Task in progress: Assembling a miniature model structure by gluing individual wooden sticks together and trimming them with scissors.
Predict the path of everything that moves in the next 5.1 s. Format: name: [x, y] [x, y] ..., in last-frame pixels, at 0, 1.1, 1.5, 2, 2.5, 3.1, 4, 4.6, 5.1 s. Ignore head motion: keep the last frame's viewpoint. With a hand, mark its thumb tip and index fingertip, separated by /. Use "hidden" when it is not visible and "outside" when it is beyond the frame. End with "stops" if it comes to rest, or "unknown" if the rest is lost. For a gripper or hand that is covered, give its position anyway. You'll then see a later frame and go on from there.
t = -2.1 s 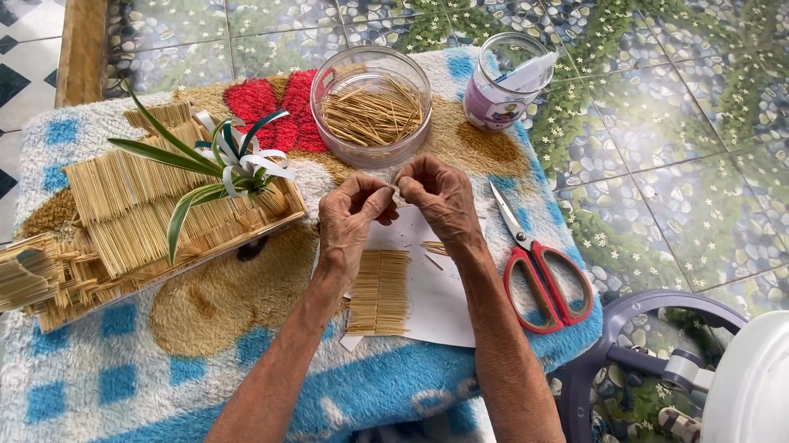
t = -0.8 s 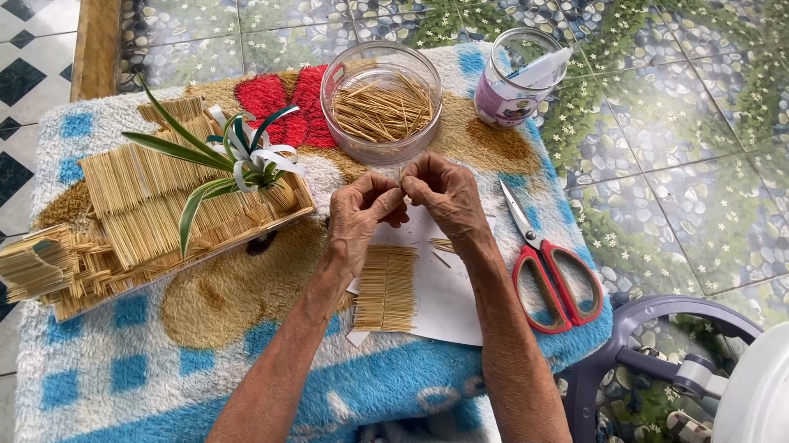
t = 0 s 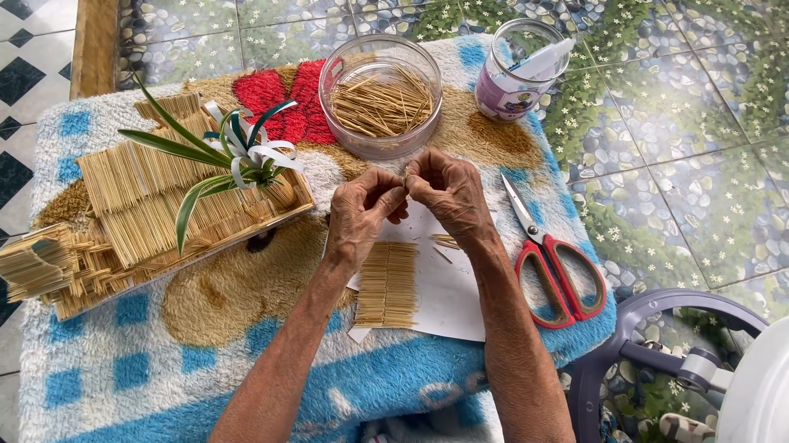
right hand: [395, 183]/[396, 181] [400, 172]/[402, 174] [398, 172]/[402, 173] [398, 173]/[402, 174] [403, 175]/[402, 173] [403, 176]/[403, 179] [405, 170]/[406, 170] [397, 174]/[403, 173] [401, 183]/[401, 181]

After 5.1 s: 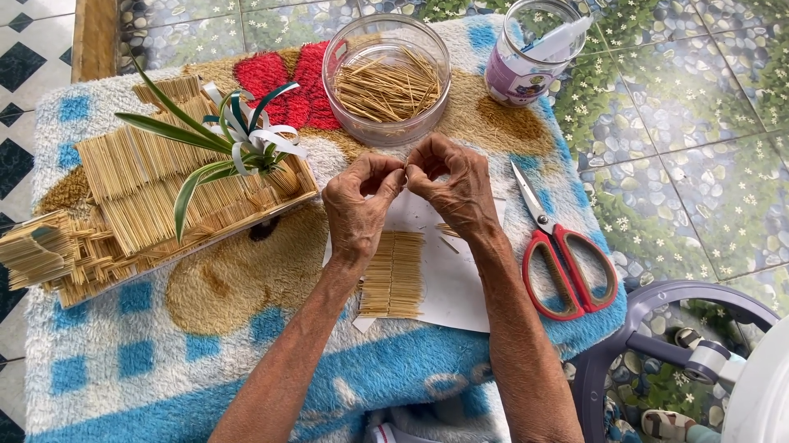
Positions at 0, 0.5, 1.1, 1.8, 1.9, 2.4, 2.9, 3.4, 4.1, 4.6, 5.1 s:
right hand: [407, 171]/[407, 169] [408, 175]/[404, 171] [411, 169]/[407, 167] [408, 173]/[404, 169] [405, 172]/[399, 167] [409, 165]/[408, 160] [449, 138]/[455, 134] [411, 152]/[416, 150] [392, 166]/[400, 168] [413, 148]/[418, 151] [401, 158]/[411, 158]

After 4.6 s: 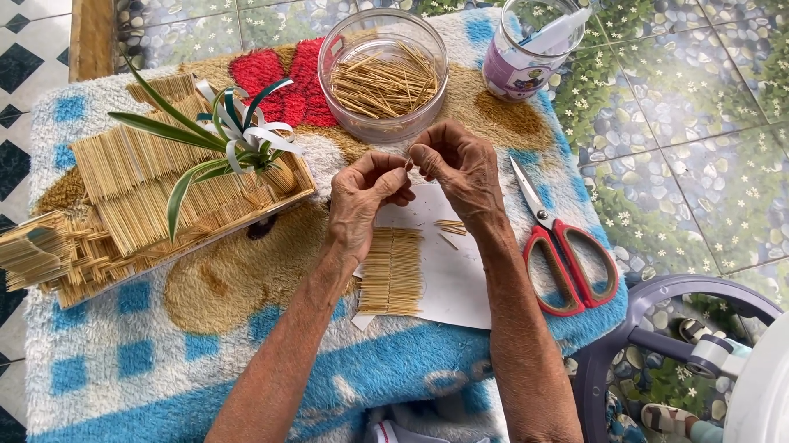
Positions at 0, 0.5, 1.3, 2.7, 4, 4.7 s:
short thin wooden stick: [408, 165] [403, 175] [407, 165] [391, 163] [397, 153] [391, 159]
left hand: [405, 170]/[406, 164] [404, 173]/[402, 172] [396, 157]/[405, 160] [386, 167]/[388, 166] [395, 160]/[397, 163] [387, 165]/[387, 167]
right hand: [409, 145]/[414, 147] [397, 154]/[407, 155] [410, 141]/[413, 147] [391, 158]/[398, 159] [404, 148]/[400, 152] [387, 159]/[391, 157]

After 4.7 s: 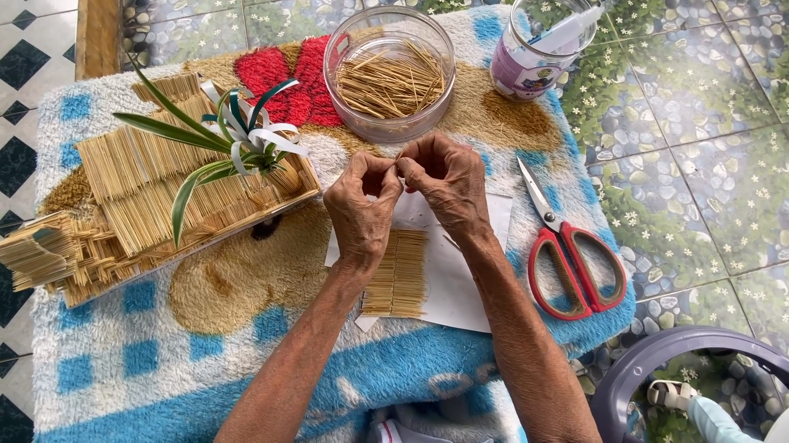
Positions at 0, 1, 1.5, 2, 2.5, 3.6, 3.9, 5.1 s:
short thin wooden stick: [397, 161] [404, 163] [409, 166] [445, 201] [467, 226] hidden hidden hidden
left hand: [393, 167]/[393, 169] [399, 165]/[400, 171] [404, 167]/[408, 170] [443, 202]/[441, 201] [452, 224]/[452, 220] [449, 222]/[444, 223] stops
right hand: [394, 161]/[398, 159] [407, 161]/[409, 161] [414, 145]/[415, 146] [494, 186]/[495, 172] [489, 230]/[489, 226] [478, 244]/[485, 241] [478, 241]/[482, 240] [483, 230]/[486, 231]

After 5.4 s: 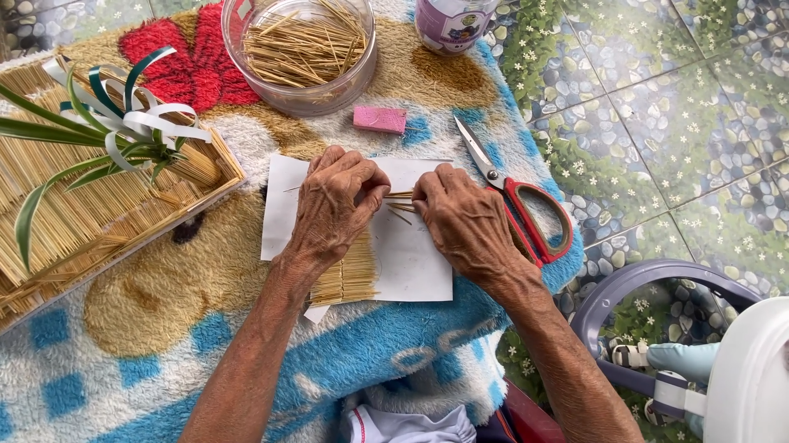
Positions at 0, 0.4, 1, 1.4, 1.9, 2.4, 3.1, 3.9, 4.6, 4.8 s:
short thin wooden stick: hidden [400, 195] [394, 195] [404, 193] [381, 176] [342, 149] [347, 157] [342, 143] [335, 136] [336, 139]
small pink block: [380, 119] [380, 119] [380, 119] [380, 119] [380, 119] [384, 111] [355, 137] [350, 127] [363, 126] [388, 115]
left hand: [386, 185]/[383, 189] [385, 181]/[383, 187] [382, 181]/[386, 186] [396, 187]/[399, 189] [377, 171]/[376, 178] [333, 148]/[340, 148] [340, 151]/[337, 157] [340, 151]/[336, 153] [331, 142]/[336, 152] [331, 143]/[338, 152]
right hand: [417, 201]/[424, 201] [417, 205]/[428, 200] [408, 214]/[417, 205] [417, 210]/[426, 198] [409, 167]/[415, 164] [393, 132]/[395, 104] [377, 153]/[353, 138] [370, 149]/[350, 128] [377, 147]/[368, 125] [399, 132]/[391, 107]

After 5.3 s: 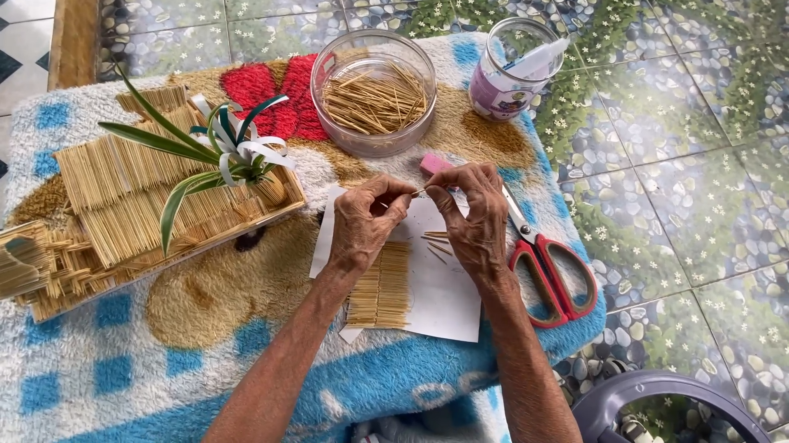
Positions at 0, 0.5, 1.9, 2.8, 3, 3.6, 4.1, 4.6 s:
left hand: [412, 192]/[414, 187] [409, 198]/[415, 196] [408, 204]/[410, 201] [406, 206]/[409, 202] [405, 205]/[410, 201] [402, 206]/[402, 203] [407, 194]/[405, 194] [409, 191]/[409, 187]
right hand: [428, 186]/[429, 187] [422, 191]/[424, 192] [414, 196]/[416, 200] [414, 196]/[418, 201] [416, 195]/[420, 200] [422, 200]/[430, 200] [423, 194]/[431, 197] [416, 192]/[419, 194]

